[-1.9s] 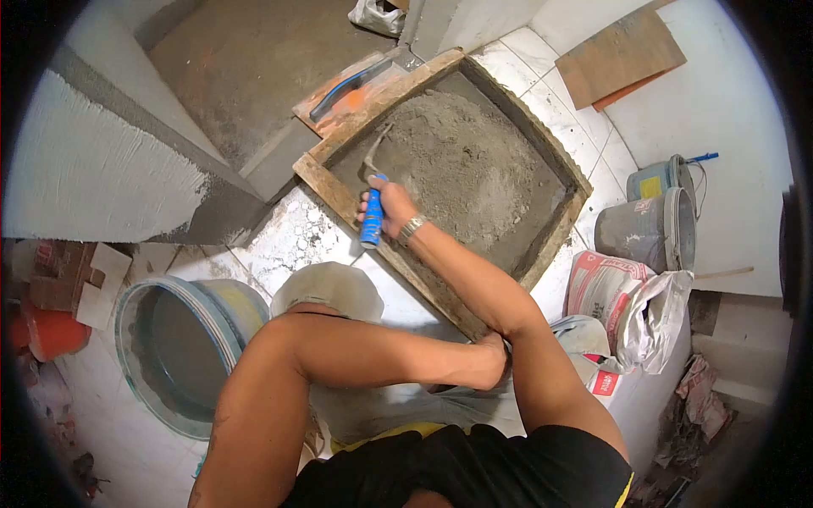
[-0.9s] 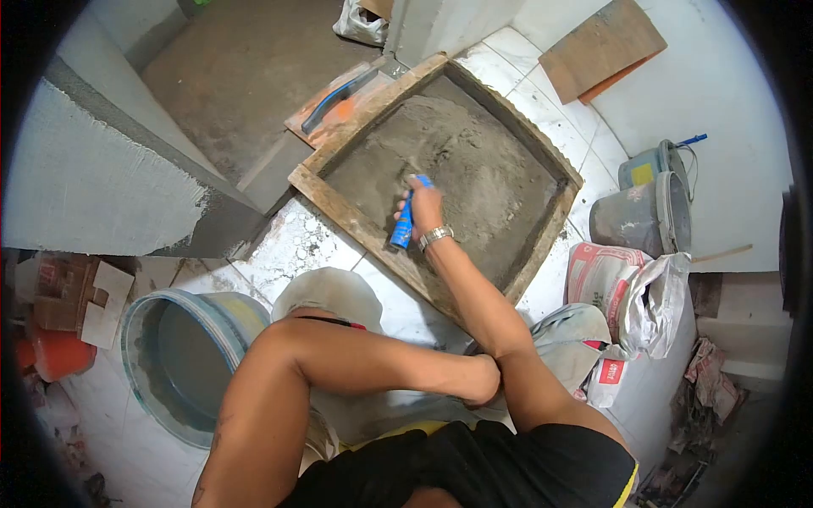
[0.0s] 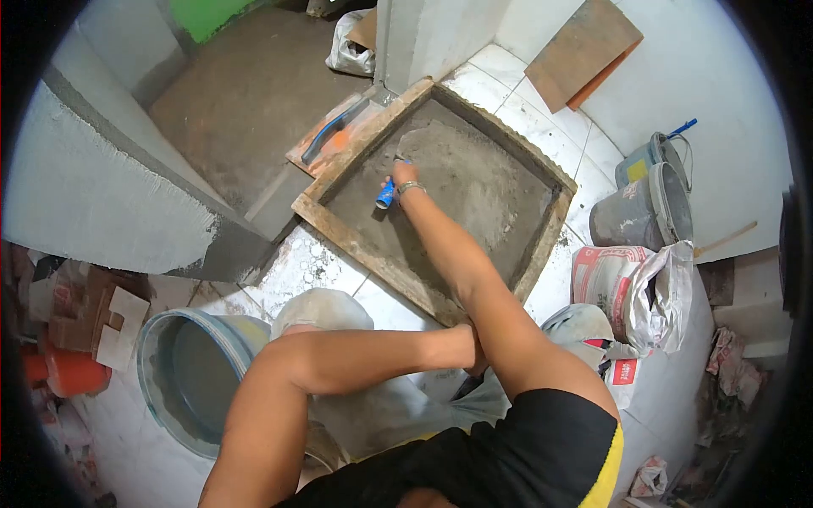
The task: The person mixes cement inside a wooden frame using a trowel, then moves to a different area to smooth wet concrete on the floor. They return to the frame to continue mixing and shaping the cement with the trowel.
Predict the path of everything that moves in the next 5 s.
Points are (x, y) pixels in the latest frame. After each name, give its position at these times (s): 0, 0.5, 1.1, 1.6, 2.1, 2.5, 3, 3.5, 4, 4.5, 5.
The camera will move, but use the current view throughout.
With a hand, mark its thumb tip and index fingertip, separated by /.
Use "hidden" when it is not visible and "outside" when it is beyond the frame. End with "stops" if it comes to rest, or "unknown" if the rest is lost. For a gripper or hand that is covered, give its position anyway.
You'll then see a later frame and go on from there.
blue-handled trowel: (398, 165) (374, 193) (425, 197) (387, 223) (401, 205) (400, 209) (419, 159) (366, 186) (390, 202) (388, 119) (444, 207)
left hand: (482, 365)/(500, 358) (470, 398)/(481, 394) (481, 385)/(486, 378) (481, 373)/(487, 366) (481, 374)/(485, 368) (479, 370)/(482, 364) (479, 373)/(490, 362) (487, 370)/(499, 361) (484, 370)/(492, 361) (488, 358)/(496, 348) (479, 362)/(486, 352)
right hand: (394, 161)/(394, 166) (377, 186)/(375, 193) (418, 198)/(419, 203) (389, 228)/(402, 235) (413, 213)/(423, 212) (409, 211)/(422, 213) (415, 154)/(412, 167) (365, 179)/(364, 191) (400, 201)/(408, 194) (398, 115)/(411, 104) (451, 215)/(456, 203)

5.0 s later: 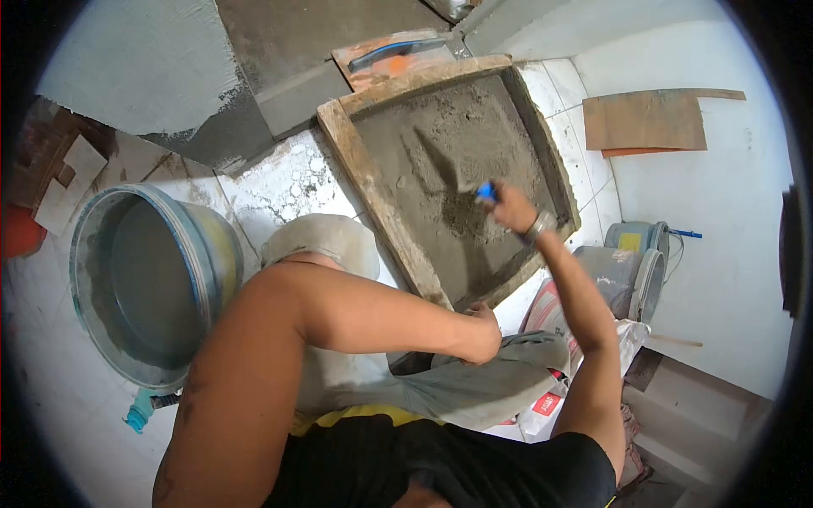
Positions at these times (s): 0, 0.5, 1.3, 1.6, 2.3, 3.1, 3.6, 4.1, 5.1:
blue-handled trowel: (478, 188) (459, 204) (432, 167) (430, 176) (430, 155) (446, 121) (467, 101) (455, 125) (439, 169)
left hand: (453, 353)/(459, 345) (450, 350)/(455, 342) (454, 354)/(458, 345) (458, 357)/(461, 349) (451, 357)/(458, 352) (436, 370)/(455, 365) (467, 356)/(490, 355) (437, 393)/(451, 390) (437, 371)/(442, 368)
right hand: (482, 199)/(490, 190) (469, 224)/(479, 219) (441, 186)/(452, 177) (438, 193)/(450, 187) (420, 166)/(430, 174) (444, 122)/(441, 127) (461, 100)/(457, 101) (451, 122)/(445, 127) (430, 174)/(429, 182)

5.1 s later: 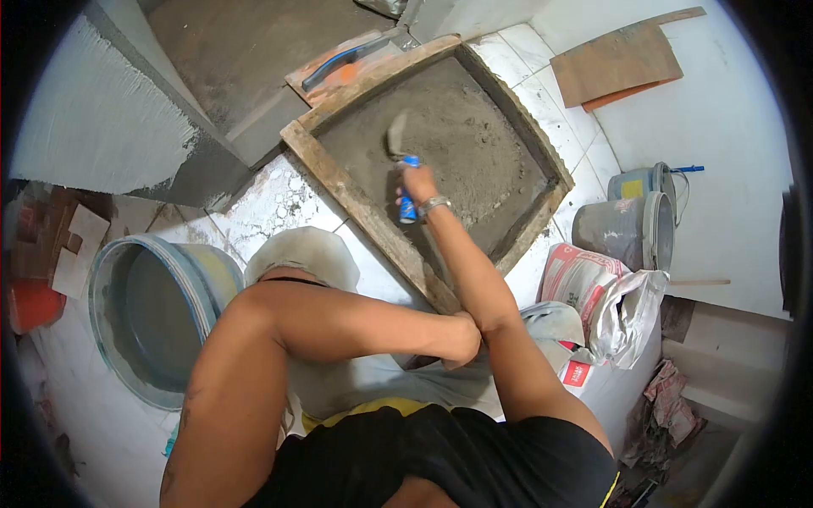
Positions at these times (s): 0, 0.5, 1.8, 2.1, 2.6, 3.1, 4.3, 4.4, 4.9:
blue-handled trowel: (405, 160) (414, 195) (487, 199) (515, 166) (521, 165) (444, 175) (454, 176) (493, 174) (485, 219)
left hand: (442, 358)/(449, 355) (455, 348)/(459, 341) (460, 338)/(454, 323) (463, 338)/(459, 327) (456, 328)/(457, 324) (453, 330)/(455, 324) (457, 336)/(456, 327) (462, 336)/(458, 324) (465, 336)/(461, 322)
right hand: (398, 166)/(399, 174) (418, 201)/(423, 211) (499, 207)/(506, 201) (522, 183)/(534, 173) (514, 187)/(525, 181) (446, 198)/(458, 187) (448, 196)/(452, 201) (476, 188)/(476, 193) (483, 211)/(478, 215)

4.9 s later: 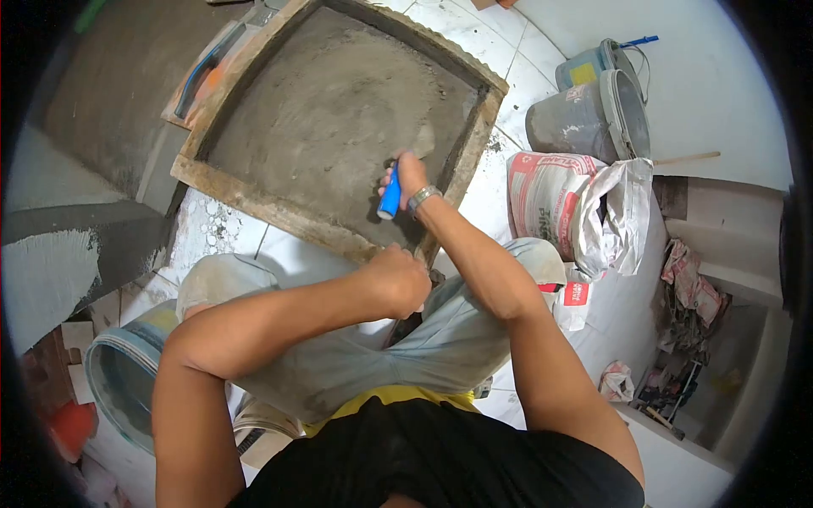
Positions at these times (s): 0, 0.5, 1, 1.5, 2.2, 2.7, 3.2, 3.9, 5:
blue-handled trowel: (405, 163) (401, 123) (431, 126) (391, 126) (382, 152) (427, 128) (389, 128) (368, 172) (370, 202)
left hand: (411, 308)/(403, 294) (416, 307)/(406, 289) (415, 308)/(401, 290) (417, 302)/(409, 286) (390, 313)/(391, 306) (396, 308)/(395, 300) (397, 303)/(395, 296) (394, 320)/(394, 312) (396, 316)/(402, 305)
right hand: (399, 154)/(396, 161) (383, 135)/(389, 144) (416, 128)/(417, 136) (378, 146)/(385, 157) (366, 161)/(366, 166) (415, 125)/(413, 130) (373, 142)/(376, 148) (356, 182)/(357, 186) (366, 207)/(371, 211)

